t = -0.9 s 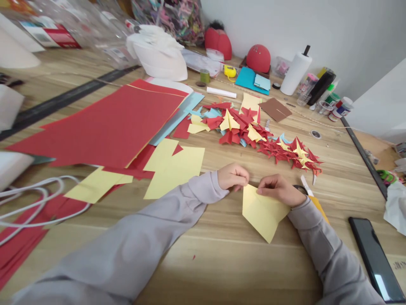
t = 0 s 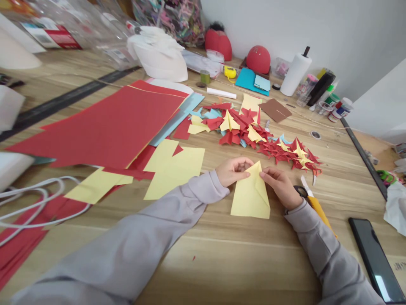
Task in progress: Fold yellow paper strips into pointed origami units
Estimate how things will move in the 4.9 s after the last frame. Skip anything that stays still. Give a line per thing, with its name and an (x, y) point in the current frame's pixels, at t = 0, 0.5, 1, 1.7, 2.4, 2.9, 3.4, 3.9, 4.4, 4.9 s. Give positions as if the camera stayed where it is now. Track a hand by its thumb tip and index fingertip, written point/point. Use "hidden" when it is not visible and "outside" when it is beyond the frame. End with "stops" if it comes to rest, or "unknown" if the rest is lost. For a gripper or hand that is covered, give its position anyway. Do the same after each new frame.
yellow paper sheet with pointed folds: (252, 194) (246, 197) (241, 200) (245, 211) (255, 211) (259, 212) (257, 211) (256, 211) (256, 211) (252, 205)
left hand: (254, 177)/(254, 168) (253, 177)/(254, 170) (247, 178)/(250, 171) (245, 184)/(245, 188) (250, 188)/(252, 187) (255, 203)/(257, 186) (253, 204)/(257, 191) (252, 199)/(255, 191) (252, 200)/(255, 191) (246, 188)/(254, 179)
right hand: (260, 174)/(259, 178) (259, 173)/(260, 175) (255, 175)/(258, 166) (255, 179)/(251, 179) (254, 180)/(251, 180) (253, 180)/(250, 179) (254, 179)/(251, 176) (255, 180)/(249, 174) (254, 179)/(251, 172) (255, 180)/(250, 177)

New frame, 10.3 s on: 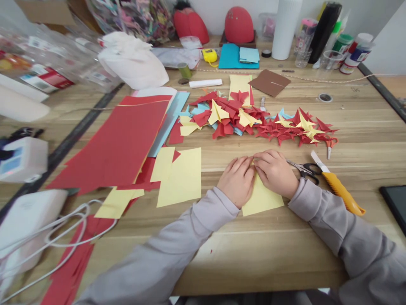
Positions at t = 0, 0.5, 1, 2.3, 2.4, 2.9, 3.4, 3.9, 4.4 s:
left hand: (255, 177)/(255, 168) (253, 176)/(256, 167) (254, 175)/(256, 167) (255, 178)/(258, 175) (255, 178)/(258, 174) (255, 178)/(258, 174) (253, 181)/(257, 174) (254, 183)/(256, 176) (253, 189)/(256, 184)
right hand: (257, 166)/(254, 167) (256, 167)/(254, 166) (257, 168)/(253, 164) (257, 167)/(250, 160) stops

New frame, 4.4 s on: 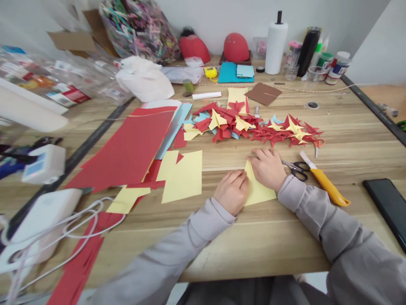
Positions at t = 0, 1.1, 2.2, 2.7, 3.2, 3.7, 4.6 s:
left hand: (247, 185)/(250, 181) (244, 177)/(248, 175) (244, 179)/(249, 167) (241, 180)/(247, 172) (242, 181)/(248, 172) (244, 188)/(246, 187) (243, 161)/(249, 157)

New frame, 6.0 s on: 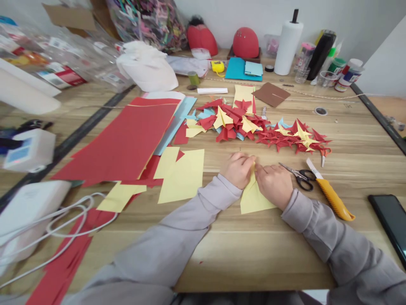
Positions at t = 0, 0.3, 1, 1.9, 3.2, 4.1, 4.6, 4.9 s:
yellow paper sheet with pointed folds: (254, 194) (254, 194) (254, 195) (255, 194) (256, 190) (256, 169) stops
left hand: (251, 165)/(256, 158) (251, 165)/(256, 157) (250, 165)/(255, 154) (253, 167)/(255, 161) (254, 168)/(255, 164) (243, 170)/(249, 171) (245, 180)/(248, 177) (245, 183)/(248, 180)
right hand: (258, 172)/(256, 167) (256, 169)/(255, 163) (257, 170)/(255, 164) (256, 175)/(259, 167) (265, 184)/(273, 184) (268, 172)/(263, 172) (262, 181)/(258, 177) (262, 183)/(259, 179)

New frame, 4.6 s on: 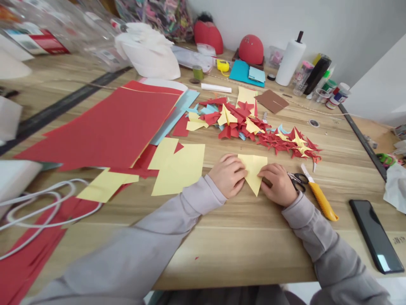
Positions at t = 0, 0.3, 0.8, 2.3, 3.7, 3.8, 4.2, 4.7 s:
left hand: (245, 179)/(248, 176) (245, 181)/(248, 179) (246, 179)/(246, 178) (245, 169)/(244, 173) (246, 171)/(251, 160) stops
right hand: (261, 181)/(257, 177) (261, 182)/(257, 179) (260, 182)/(257, 180) (257, 169)/(264, 177) (256, 170)/(263, 177) (256, 170)/(263, 177) (256, 170)/(256, 167) (255, 172)/(253, 171)

